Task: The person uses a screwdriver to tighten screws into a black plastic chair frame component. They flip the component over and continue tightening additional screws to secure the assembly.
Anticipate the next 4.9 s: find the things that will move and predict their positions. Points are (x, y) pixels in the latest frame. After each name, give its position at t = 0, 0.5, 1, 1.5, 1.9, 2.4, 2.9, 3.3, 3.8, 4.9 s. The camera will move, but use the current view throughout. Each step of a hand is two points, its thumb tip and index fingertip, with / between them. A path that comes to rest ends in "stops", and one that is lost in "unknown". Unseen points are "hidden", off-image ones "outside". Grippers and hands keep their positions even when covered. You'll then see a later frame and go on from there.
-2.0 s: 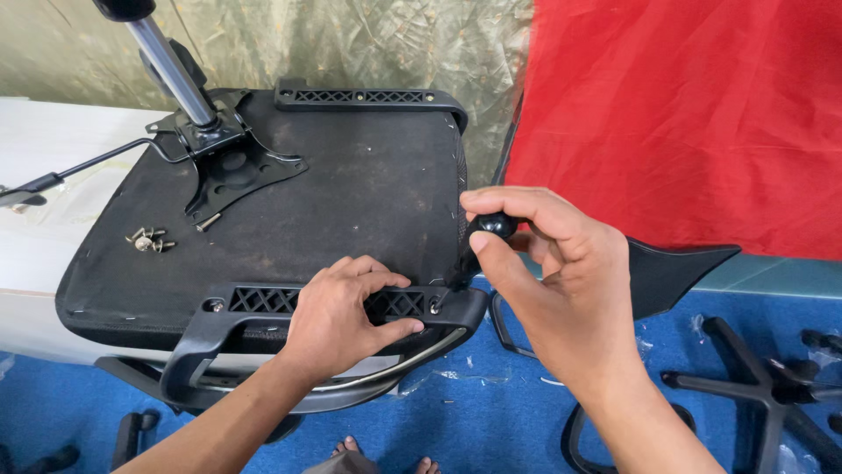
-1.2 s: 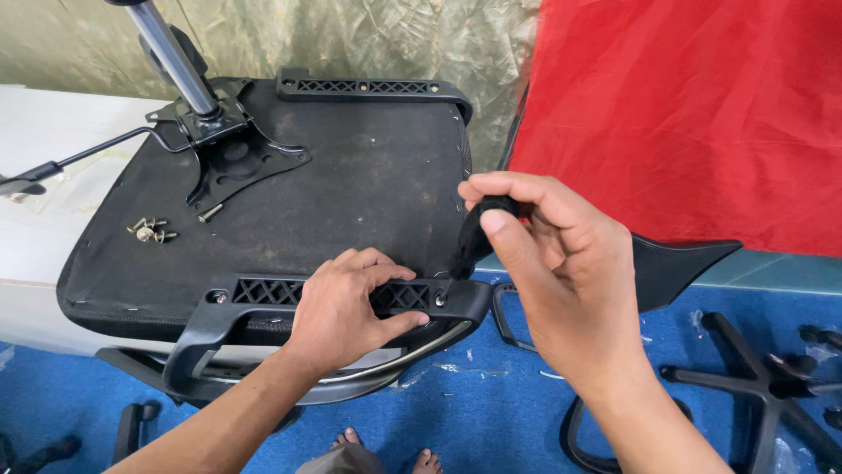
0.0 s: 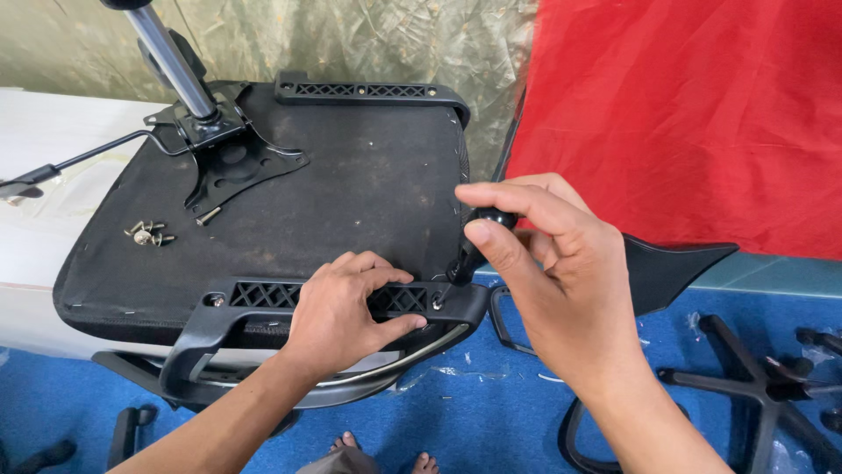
right hand: (474, 229)/(466, 197) (470, 232)/(465, 188) (468, 230)/(460, 182) (457, 239)/(449, 203) (467, 238)/(457, 196) (467, 243)/(457, 191) (466, 241)/(456, 196) (467, 231)/(469, 181) (465, 234)/(464, 185) (471, 235)/(465, 187)

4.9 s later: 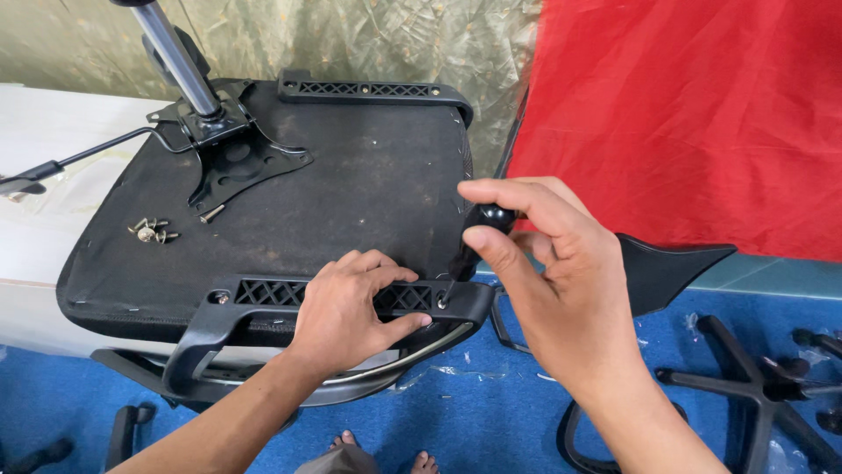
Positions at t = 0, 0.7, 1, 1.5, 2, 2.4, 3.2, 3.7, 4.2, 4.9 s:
black-handled screwdriver: (474, 238) (480, 233) (480, 233) (489, 227) (518, 218) (515, 223) (507, 222) (507, 222) (509, 218) (510, 225)
silver screw: (442, 303) (443, 302) (443, 302) (279, 204) stops
left hand: (423, 325)/(411, 286) (424, 323)/(412, 285) (426, 323)/(414, 283) (426, 322)/(412, 287) (436, 307)/(436, 301) (434, 299)/(433, 301) (439, 303)/(433, 303) (442, 310)/(440, 304) (410, 264)/(399, 260) (282, 216)/(281, 207)
right hand: (475, 234)/(468, 186) (477, 236)/(476, 174) (472, 241)/(476, 173) (494, 224)/(502, 154) (523, 205)/(544, 146) (520, 212)/(539, 154) (514, 213)/(529, 154) (518, 211)/(533, 154) (519, 204)/(542, 157) (517, 217)/(537, 172)

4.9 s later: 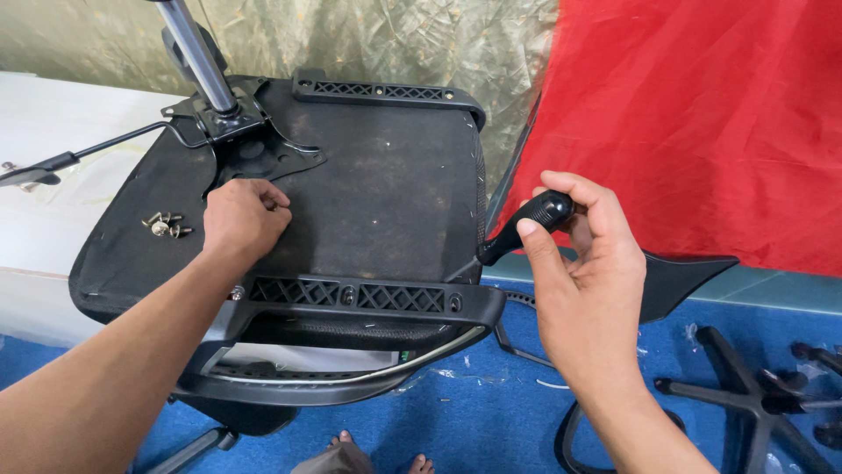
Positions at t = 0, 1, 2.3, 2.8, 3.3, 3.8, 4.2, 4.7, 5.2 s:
black-handled screwdriver: (516, 232) (428, 226) (212, 193) (206, 199) (179, 198) (176, 204) (184, 201) (185, 205) (190, 203)
left hand: (284, 214)/(282, 204) (266, 248)/(274, 248) (253, 335)/(235, 267) (243, 303)/(247, 287) (248, 306)/(251, 290) (261, 331)/(245, 286) (260, 325)/(247, 282) (264, 319)/(246, 281) (262, 316)/(246, 284)
right hand: (523, 224)/(545, 180) (438, 221)/(450, 162) (196, 200)/(183, 135) (193, 208)/(179, 144) (167, 209)/(131, 138) (159, 207)/(112, 146) (169, 207)/(143, 142) (157, 212)/(138, 148) (164, 206)/(145, 150)

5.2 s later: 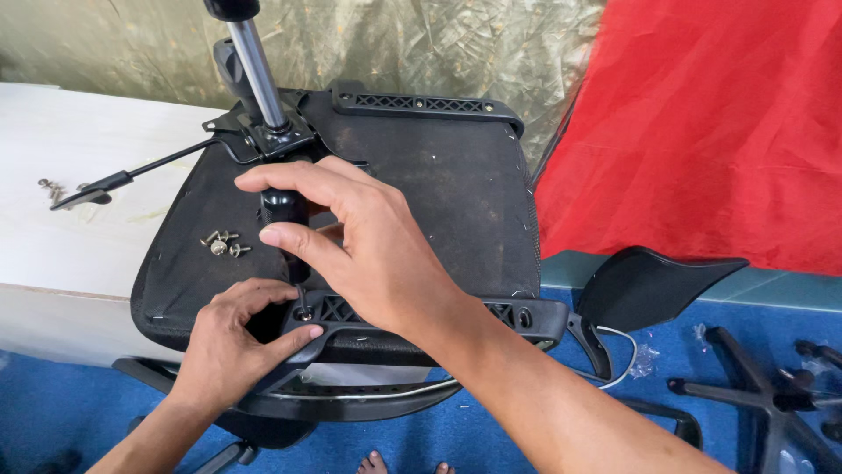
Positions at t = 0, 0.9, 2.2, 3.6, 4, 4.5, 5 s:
right hand: (264, 233)/(246, 176) (258, 231)/(228, 179) (261, 247)/(248, 196) (262, 232)/(240, 181) (267, 232)/(247, 175) (273, 227)/(252, 166) (273, 219)/(248, 169)

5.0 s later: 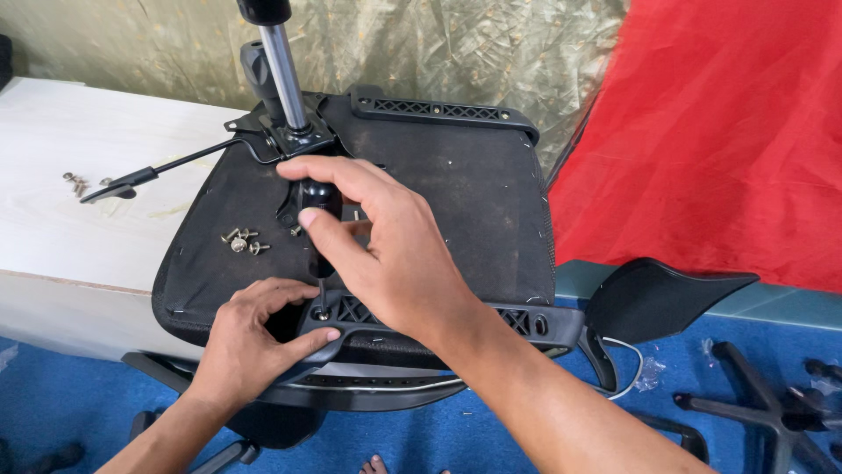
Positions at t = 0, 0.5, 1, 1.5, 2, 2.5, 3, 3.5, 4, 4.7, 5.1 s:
right hand: (303, 213)/(282, 165) (298, 215)/(275, 159) (306, 218)/(273, 162) (295, 221)/(274, 168) (309, 220)/(287, 155) (302, 235)/(281, 173) (288, 223)/(275, 176) (303, 215)/(288, 157) (303, 212)/(275, 160) (306, 211)/(276, 156) (319, 214)/(290, 157)

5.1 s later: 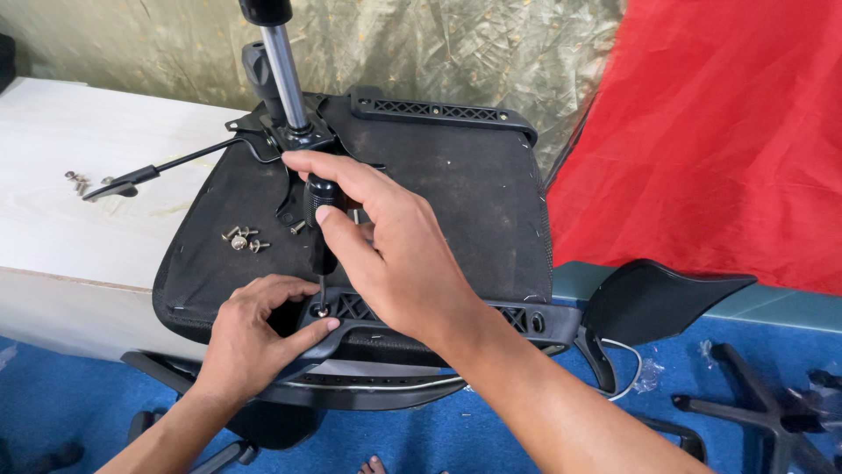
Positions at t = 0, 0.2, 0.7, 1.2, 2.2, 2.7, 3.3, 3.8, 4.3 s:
black-handled screwdriver: (322, 221) (322, 222) (326, 224) (321, 224) (312, 226) (315, 228) (315, 226) (313, 229) (299, 223)
right hand: (321, 213)/(292, 156) (304, 221)/(285, 167) (327, 225)/(299, 176) (302, 218)/(279, 171) (287, 229)/(263, 170) (308, 228)/(279, 179) (323, 233)/(291, 178) (295, 233)/(277, 179) (304, 227)/(271, 174)

